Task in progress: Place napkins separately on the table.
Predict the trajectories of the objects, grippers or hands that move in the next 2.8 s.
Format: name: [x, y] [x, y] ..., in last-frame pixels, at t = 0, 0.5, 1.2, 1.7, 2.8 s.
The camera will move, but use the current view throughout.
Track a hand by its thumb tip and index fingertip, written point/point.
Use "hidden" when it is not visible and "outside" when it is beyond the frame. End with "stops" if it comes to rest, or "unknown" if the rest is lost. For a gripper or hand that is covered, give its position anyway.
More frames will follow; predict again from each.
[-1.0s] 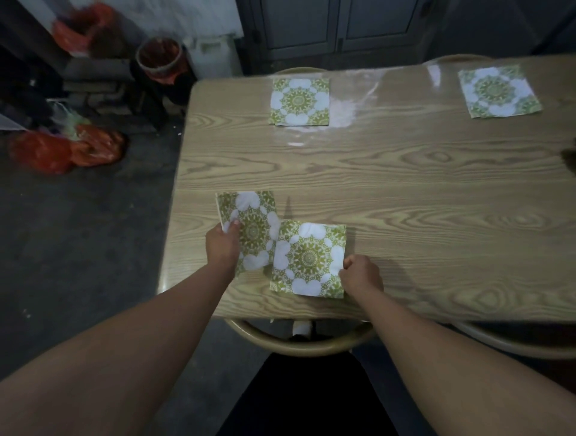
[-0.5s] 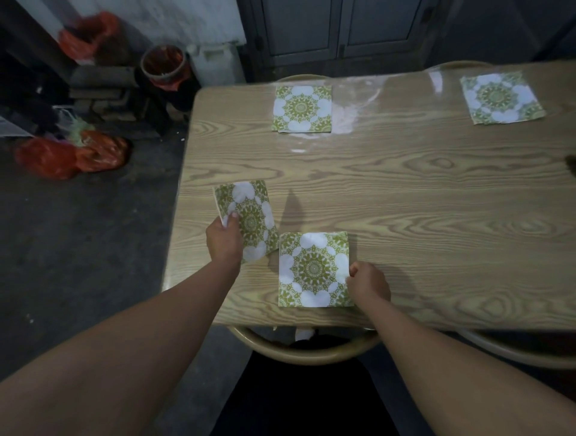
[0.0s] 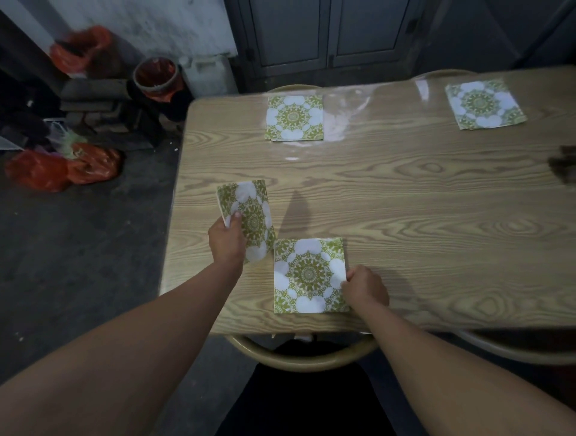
green and white patterned napkin: [249, 220] [339, 216] [487, 303] [535, 288] [558, 263]
left hand: [237, 211]/[241, 209] [332, 204]/[335, 206] [469, 295]/[461, 293] [505, 286]/[496, 279] [524, 259]/[519, 255]
right hand: [348, 280]/[348, 279] [384, 249]/[375, 263] [518, 319]/[515, 311] [575, 297]/[574, 294] outside

